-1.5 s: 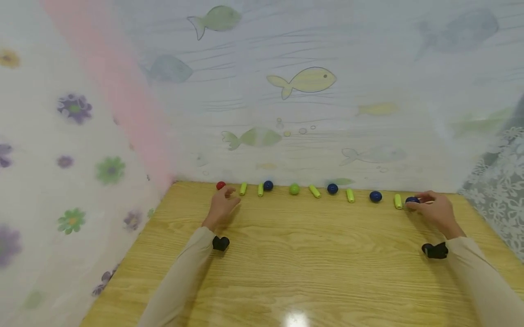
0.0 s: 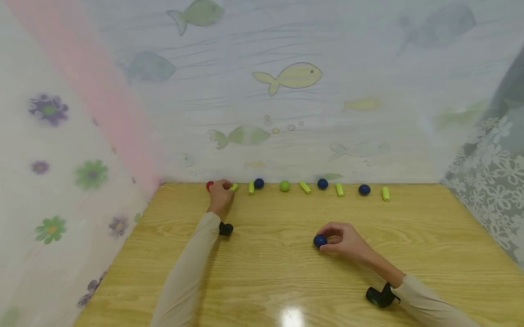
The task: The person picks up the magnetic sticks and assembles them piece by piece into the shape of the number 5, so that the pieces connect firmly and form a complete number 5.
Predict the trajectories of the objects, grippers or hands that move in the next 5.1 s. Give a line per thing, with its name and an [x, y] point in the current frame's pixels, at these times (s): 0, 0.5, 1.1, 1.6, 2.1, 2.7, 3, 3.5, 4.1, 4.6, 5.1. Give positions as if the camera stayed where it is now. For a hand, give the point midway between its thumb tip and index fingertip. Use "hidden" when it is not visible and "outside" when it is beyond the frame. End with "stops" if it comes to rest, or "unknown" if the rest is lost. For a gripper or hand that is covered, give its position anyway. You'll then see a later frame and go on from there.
lime green magnetic stick: [233, 187] [239, 199] [266, 224] [284, 237] [299, 242] stops
red magnetic ball: [210, 185] [210, 185] [210, 185] [210, 185] [210, 185] [210, 185] [210, 185] [210, 185] [210, 187] [222, 188] [234, 195]
left hand: [231, 188] [237, 201] [264, 224] [284, 237] [298, 241] [279, 235] [256, 223] [217, 203] [207, 185] [219, 186] [236, 195]

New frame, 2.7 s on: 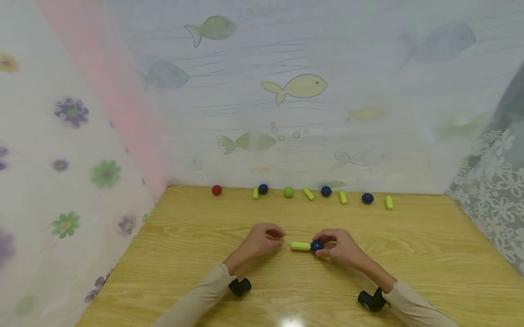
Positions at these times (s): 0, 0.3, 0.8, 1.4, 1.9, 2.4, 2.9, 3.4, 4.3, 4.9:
red magnetic ball: [217, 190] [217, 190] [217, 190] [216, 190] [227, 192] [239, 199] [247, 216] [264, 235] [284, 245] [284, 244]
left hand: [281, 239] [260, 227] [222, 206] [213, 188] [224, 190] [241, 200] [248, 216] [264, 235] [284, 243] [268, 228]

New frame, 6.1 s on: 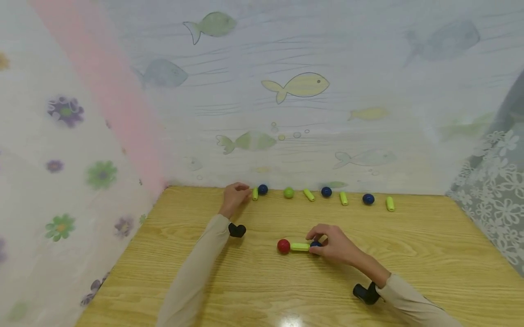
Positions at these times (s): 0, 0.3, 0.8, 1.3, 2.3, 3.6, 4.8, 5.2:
lime green magnetic stick: [255, 194] [256, 194] [255, 197] [250, 213] [262, 256] [282, 262] stops
dark blue magnetic ball: [263, 190] [263, 190] [263, 190] [263, 190] [263, 190] [273, 235] [265, 271] [275, 281]
left hand: [249, 189] [252, 190] [251, 195] [252, 208] [262, 248] [270, 232] [266, 268] [278, 281]

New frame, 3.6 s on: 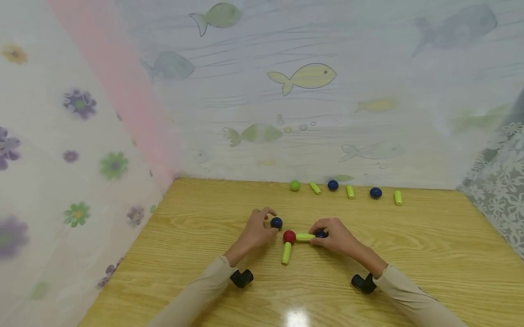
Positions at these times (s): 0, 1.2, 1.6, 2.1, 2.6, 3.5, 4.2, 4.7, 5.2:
dark blue magnetic ball: [277, 223] [268, 258] [279, 268] [281, 268] [286, 268] stops
left hand: [275, 223] [271, 257] [283, 270] [292, 268] [293, 269] [295, 268] [287, 251] [282, 228] [292, 237]
right hand: [307, 238] [307, 238] [307, 238] [307, 238] [307, 238] [307, 237] [308, 237] [313, 238] [325, 232]

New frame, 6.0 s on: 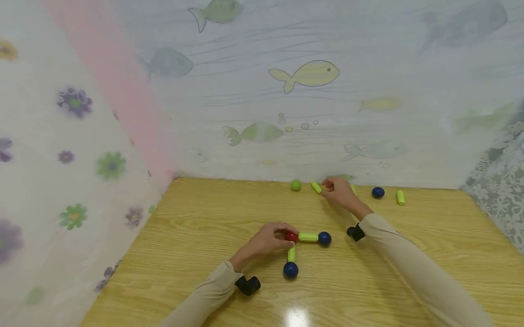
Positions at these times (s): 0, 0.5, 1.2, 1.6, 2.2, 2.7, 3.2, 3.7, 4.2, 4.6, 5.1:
dark blue magnetic ball: [325, 239] [321, 235] [316, 227] [316, 224] stops
lime green magnetic stick: [309, 237] [305, 235] [301, 227] [301, 223] stops
red magnetic ball: [292, 237] [289, 235] [286, 226] [286, 223] stops
lime green magnetic stick: [292, 253] [288, 250] [285, 242] [286, 238] stops
dark blue magnetic ball: [291, 270] [287, 266] [285, 257] [285, 253] stops
lime green magnetic stick: [316, 187] [315, 186] [320, 193] [335, 205] [334, 236] [315, 251] [303, 252] stops
left hand: [295, 239] [291, 236] [288, 228] [287, 224] stops
right hand: [319, 190] [316, 189] [322, 193] [335, 207] [333, 237] [314, 251] [303, 252] [301, 251] [303, 251] [305, 251] [307, 222]

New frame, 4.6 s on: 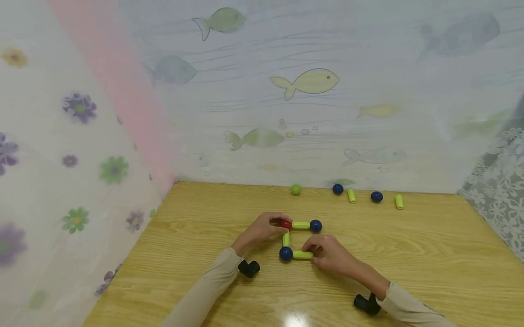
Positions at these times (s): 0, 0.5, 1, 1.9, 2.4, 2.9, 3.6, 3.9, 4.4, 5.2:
lime green magnetic ball: [296, 190] [296, 190] [296, 190] [299, 193] [308, 209] [318, 217] [318, 242] [318, 246] [320, 255] [320, 255]
right hand: [305, 255] [307, 226] [299, 195] [295, 193] [305, 206] [315, 215] [313, 241] [313, 245] [307, 258] [306, 257]

